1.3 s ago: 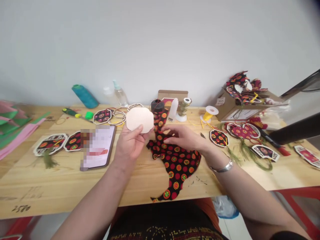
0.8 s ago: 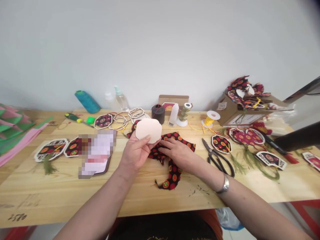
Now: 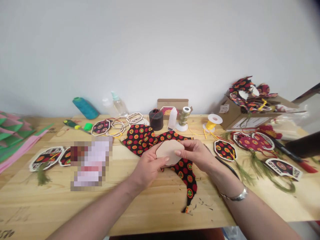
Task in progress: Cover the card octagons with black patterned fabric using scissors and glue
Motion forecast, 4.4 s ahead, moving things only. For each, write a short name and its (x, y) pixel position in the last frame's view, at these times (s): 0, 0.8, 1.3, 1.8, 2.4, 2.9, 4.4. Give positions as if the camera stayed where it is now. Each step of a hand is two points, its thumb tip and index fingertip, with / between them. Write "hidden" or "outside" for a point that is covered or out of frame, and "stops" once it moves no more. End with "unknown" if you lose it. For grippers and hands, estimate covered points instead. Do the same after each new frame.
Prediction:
white card octagon: (170, 153) (171, 158) (172, 158) (171, 159) (173, 165) (174, 165) (170, 155)
left hand: (173, 156)/(174, 142) (172, 162)/(175, 144) (172, 162)/(172, 148) (172, 161)/(175, 152) (173, 167)/(172, 162) (174, 167)/(175, 166) (164, 148)/(167, 147)
right hand: (175, 153)/(172, 151) (174, 154)/(172, 155) (173, 153)/(171, 154) (174, 153)/(171, 154) (173, 159)/(171, 161) (173, 159)/(171, 163) (168, 174)/(167, 137)

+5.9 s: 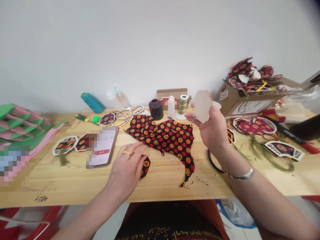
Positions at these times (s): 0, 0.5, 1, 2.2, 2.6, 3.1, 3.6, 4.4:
black patterned fabric: (162, 137) (164, 137) (163, 139) (163, 148) (163, 149) (161, 148) (161, 146) (162, 141)
white card octagon: (202, 106) (183, 125) (183, 126) (184, 125) (183, 126) (183, 126) (186, 124) (181, 127)
left hand: (144, 156)/(148, 147) (161, 144)/(164, 148) (160, 153)/(163, 149) (161, 149)/(167, 145) (159, 149)/(164, 148) (155, 221)/(163, 236) (154, 145)/(162, 140) (147, 161)/(147, 154)
right hand: (207, 103)/(197, 95) (185, 117)/(180, 119) (182, 119)/(179, 121) (185, 118)/(180, 119) (183, 118)/(179, 121) (184, 119)/(178, 121) (188, 115)/(181, 118) (182, 124)/(175, 118)

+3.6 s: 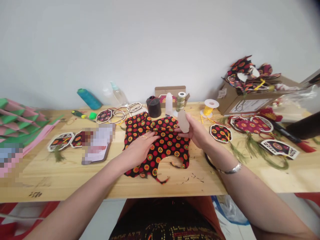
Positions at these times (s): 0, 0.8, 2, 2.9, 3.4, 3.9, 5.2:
black patterned fabric: (158, 143) (159, 139) (159, 154) (154, 148) (148, 147) (151, 144) (151, 144)
white card octagon: (183, 121) (178, 125) (191, 117) (180, 118) (178, 140) (178, 143) (178, 144)
left hand: (151, 143)/(159, 137) (143, 158)/(144, 152) (158, 132)/(159, 127) (174, 157)/(170, 135) (169, 150)/(168, 127) (170, 150)/(173, 136) (171, 154)/(171, 137)
right hand: (185, 113)/(179, 116) (179, 122)/(172, 115) (200, 112)/(186, 106) (180, 122)/(181, 110) (180, 152)/(171, 129) (182, 153)/(171, 129) (184, 154)/(175, 132)

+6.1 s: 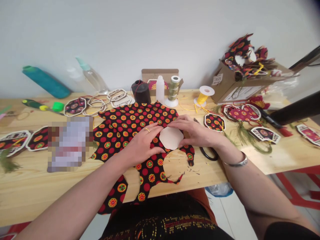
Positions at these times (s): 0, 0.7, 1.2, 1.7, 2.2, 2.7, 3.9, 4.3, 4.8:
black patterned fabric: (140, 140) (140, 140) (140, 140) (140, 140) (140, 140) hidden (141, 138) (146, 137) (147, 135)
left hand: (164, 149)/(163, 129) (164, 149)/(164, 133) (162, 146)/(165, 134) (151, 136)/(152, 126) (111, 76)/(112, 74) unknown
right hand: (177, 146)/(166, 128) (180, 128)/(173, 116) (176, 137)/(171, 139) (175, 139)/(173, 145) stops

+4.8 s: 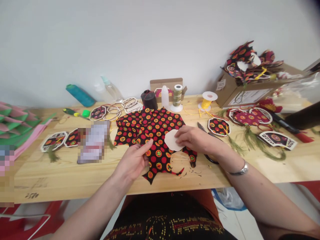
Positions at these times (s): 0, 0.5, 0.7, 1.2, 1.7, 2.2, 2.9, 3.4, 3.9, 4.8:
right hand: (179, 142)/(177, 147) (180, 142)/(177, 147) (179, 142)/(177, 146) (180, 142)/(178, 147) (179, 142)/(177, 146) (178, 142)/(178, 147) (177, 138)/(183, 112) (176, 139)/(183, 125) (177, 140)/(179, 131) (177, 133)/(178, 135)

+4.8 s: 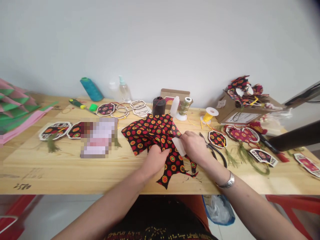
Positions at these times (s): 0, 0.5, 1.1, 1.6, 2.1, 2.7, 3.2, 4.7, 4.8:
black patterned fabric: (158, 139) (158, 139) (158, 140) (158, 139) (159, 139) (159, 141) (152, 139) (158, 133) (158, 132)
white card octagon: (179, 146) (182, 149) (182, 148) (182, 149) (183, 149) (183, 150) (173, 147) (179, 144) (178, 144)
left hand: (171, 150)/(166, 155) (171, 150)/(165, 155) (170, 149)/(166, 155) (170, 149)/(167, 155) (171, 150)/(164, 156) (174, 149)/(172, 152) (158, 147)/(155, 143) (178, 141)/(177, 134) (179, 141)/(178, 135)
right hand: (183, 139)/(182, 142) (181, 137)/(183, 141) (180, 140)/(183, 140) (180, 140)/(184, 140) (181, 140)/(185, 142) (181, 141)/(182, 143) (173, 138)/(175, 141) (177, 134)/(180, 136) (177, 135)/(180, 137)

